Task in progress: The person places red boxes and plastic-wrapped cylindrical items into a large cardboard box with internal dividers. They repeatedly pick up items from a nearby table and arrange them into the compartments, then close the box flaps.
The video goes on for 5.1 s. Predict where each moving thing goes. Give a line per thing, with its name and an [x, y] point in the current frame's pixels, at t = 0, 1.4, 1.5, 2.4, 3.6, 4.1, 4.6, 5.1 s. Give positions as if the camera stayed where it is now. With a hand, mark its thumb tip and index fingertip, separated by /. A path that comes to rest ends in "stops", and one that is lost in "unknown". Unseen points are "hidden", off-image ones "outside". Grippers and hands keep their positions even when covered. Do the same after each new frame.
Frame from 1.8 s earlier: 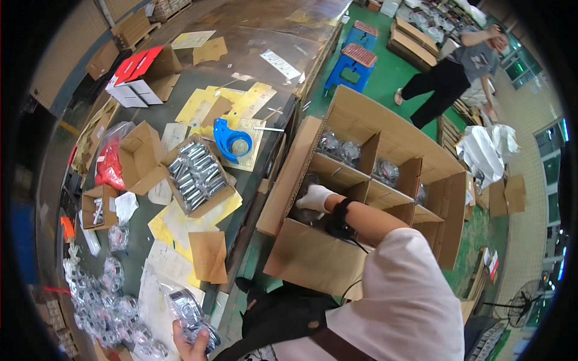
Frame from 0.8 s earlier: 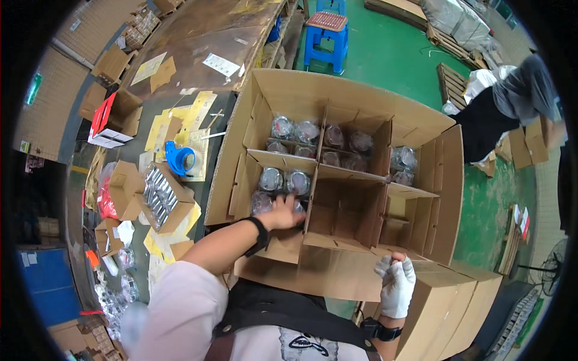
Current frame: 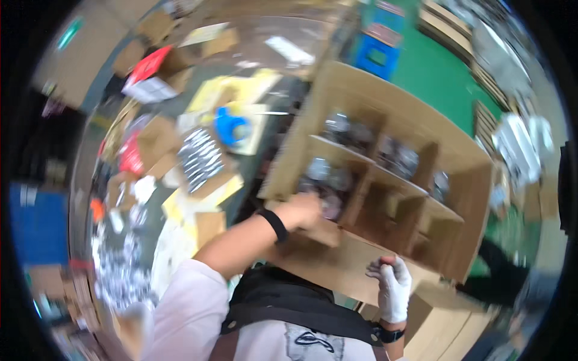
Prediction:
bagged round metal parts: hidden [159, 306] [157, 307] [202, 279] [355, 223] [365, 223] stops
bagged round metal parts: hidden [165, 288] [163, 288] [369, 206] [386, 201] stops
left hand: [318, 221]/[313, 212] [171, 314]/[158, 311] [168, 312]/[158, 310] [195, 281]/[194, 272] [375, 249]/[376, 226] [347, 281]/[352, 262] [194, 272]/[192, 271] [168, 265]/[159, 259]
right hand: [385, 266]/[383, 260] [161, 296]/[160, 292] [161, 297]/[158, 292] [364, 205]/[368, 204] [421, 297]/[424, 292] [371, 225]/[372, 223] [376, 218]/[377, 211] [269, 288]/[298, 253]

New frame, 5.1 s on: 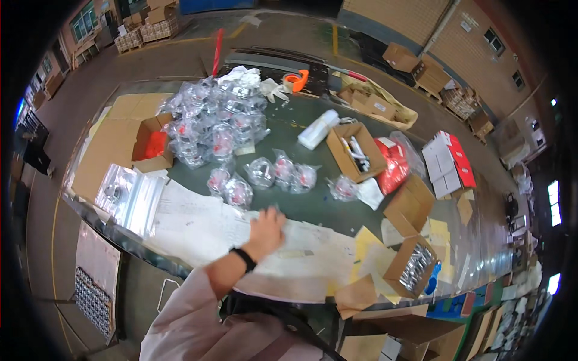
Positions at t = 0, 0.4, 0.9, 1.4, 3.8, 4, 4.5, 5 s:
bagged round metal parts: [238, 192] [238, 192] [238, 192] [236, 208] outside outside outside hidden
bagged round metal parts: [260, 172] [259, 170] [272, 199] [280, 173] outside outside outside hidden
left hand: [281, 234]/[280, 218] [259, 250]/[260, 228] [237, 228]/[241, 210] [238, 232]/[236, 223] outside outside [400, 304]/[397, 301] [410, 267]/[420, 251]
right hand: outside [258, 159]/[273, 154] [268, 203]/[280, 187] [274, 190]/[281, 177] outside outside outside outside

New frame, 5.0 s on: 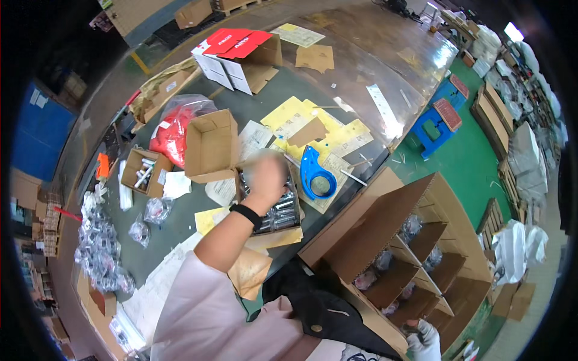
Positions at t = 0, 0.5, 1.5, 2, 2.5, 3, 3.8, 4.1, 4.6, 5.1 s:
plastic-wrapped metal cylinders: hidden [280, 180] [185, 222] [196, 236] [203, 236] [237, 228] [408, 207] [392, 210] [391, 203] [396, 204]
plastic-wrapped metal cylinders: hidden hidden hidden [260, 180] [259, 175] [428, 229] [422, 234] [416, 239] [432, 250] [424, 243]
left hand: [284, 189]/[275, 165] [280, 196]/[280, 176] [185, 219]/[187, 210] [196, 230]/[202, 226] [208, 232]/[212, 227] [241, 231]/[248, 214] [410, 219]/[405, 212] [400, 222]/[397, 216] [398, 215]/[398, 207] [401, 215]/[400, 209]
right hand: [408, 336]/[407, 325] [376, 303]/[373, 288] [259, 200]/[269, 197] [264, 185]/[259, 173] [263, 184]/[260, 173] [431, 243]/[422, 221] [421, 232]/[424, 230] [415, 237]/[415, 239] [430, 250]/[432, 252] [422, 244]/[424, 241]

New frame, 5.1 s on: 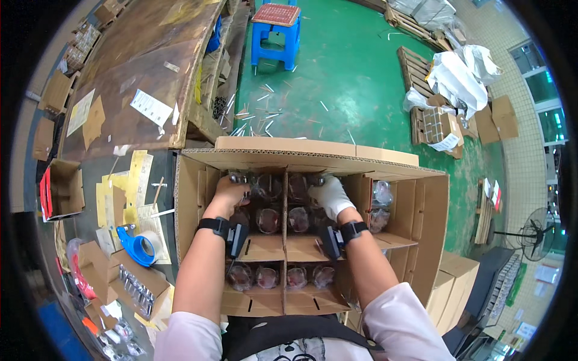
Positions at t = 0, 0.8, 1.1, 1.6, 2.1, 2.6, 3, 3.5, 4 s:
plastic-wrapped metal cylinders: [238, 180] [232, 177] [256, 195] [259, 212] [262, 213] [234, 209] [233, 211] hidden hidden
plastic-wrapped metal cylinders: [316, 182] [338, 180] [327, 185] [296, 214] [322, 206] [328, 215] [325, 215] hidden hidden
left hand: [251, 187]/[249, 178] [242, 182]/[229, 177] [267, 207]/[265, 200] [268, 224]/[264, 218] [272, 215]/[264, 211] [234, 215]/[228, 212] [232, 212]/[229, 210] [242, 208]/[243, 210] [136, 300]/[129, 295]
right hand: [312, 187]/[316, 178] [338, 182]/[338, 186] [325, 185]/[329, 186] [298, 220]/[304, 216] [320, 211]/[324, 213] [328, 220]/[328, 218] [327, 217]/[327, 216] [321, 212]/[319, 209] [343, 331]/[330, 312]

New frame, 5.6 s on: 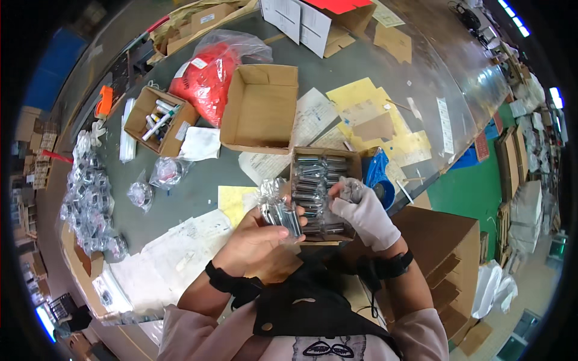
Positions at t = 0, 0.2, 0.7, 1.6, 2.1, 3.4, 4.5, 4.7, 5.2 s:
plastic-wrapped metal cylinders: [279, 209] [278, 210] [272, 211] [307, 263] [388, 261] hidden [375, 272] [362, 277] [360, 271]
plastic-wrapped metal cylinders: [348, 190] [333, 208] [341, 204] [490, 313] [444, 345] [437, 298] [422, 298] [436, 298] [415, 309]
left hand: [284, 230]/[289, 197] [294, 236]/[289, 204] [290, 233]/[284, 202] [312, 281]/[312, 251] [385, 274]/[385, 264] [368, 259]/[367, 248] [374, 283]/[371, 275] [359, 281]/[358, 275] [357, 278]/[355, 271]
right hand: [332, 205]/[333, 195] [320, 225]/[321, 208] [321, 223]/[324, 209] [486, 322]/[494, 292] [447, 344]/[446, 339] [437, 299]/[436, 299] [411, 293]/[411, 290] [432, 300]/[431, 294] [414, 306]/[416, 307]

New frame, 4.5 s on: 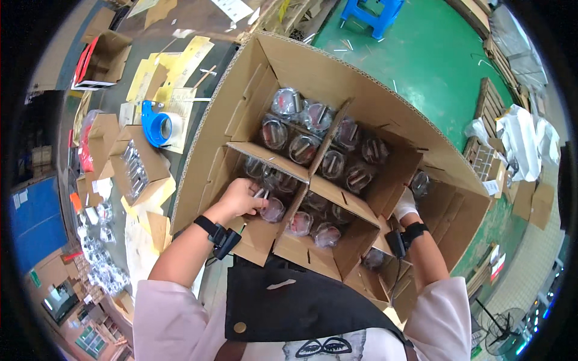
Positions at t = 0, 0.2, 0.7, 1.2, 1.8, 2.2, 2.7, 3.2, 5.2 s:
plastic-wrapped metal cylinders: [262, 192] [268, 204] [258, 200] [248, 195] hidden hidden hidden hidden hidden
plastic-wrapped metal cylinders: [409, 190] [419, 183] [405, 210] [424, 188] hidden hidden hidden hidden hidden
plastic-wrapped metal cylinders: hidden hidden hidden hidden hidden hidden [157, 185] [111, 207] [126, 221]
left hand: [265, 206]/[262, 199] [265, 211]/[262, 204] [264, 208]/[258, 202] [240, 193]/[236, 193] [259, 204]/[256, 204] [135, 194]/[131, 189] [154, 202]/[156, 190] [109, 215]/[116, 199] [124, 217]/[125, 210]
right hand: [384, 190]/[387, 186] [412, 188]/[408, 180] [400, 206]/[408, 206] [418, 189]/[419, 185] [371, 268]/[370, 269] [97, 206]/[103, 199] [118, 174]/[121, 168] [157, 163]/[157, 165] [113, 175]/[121, 163]

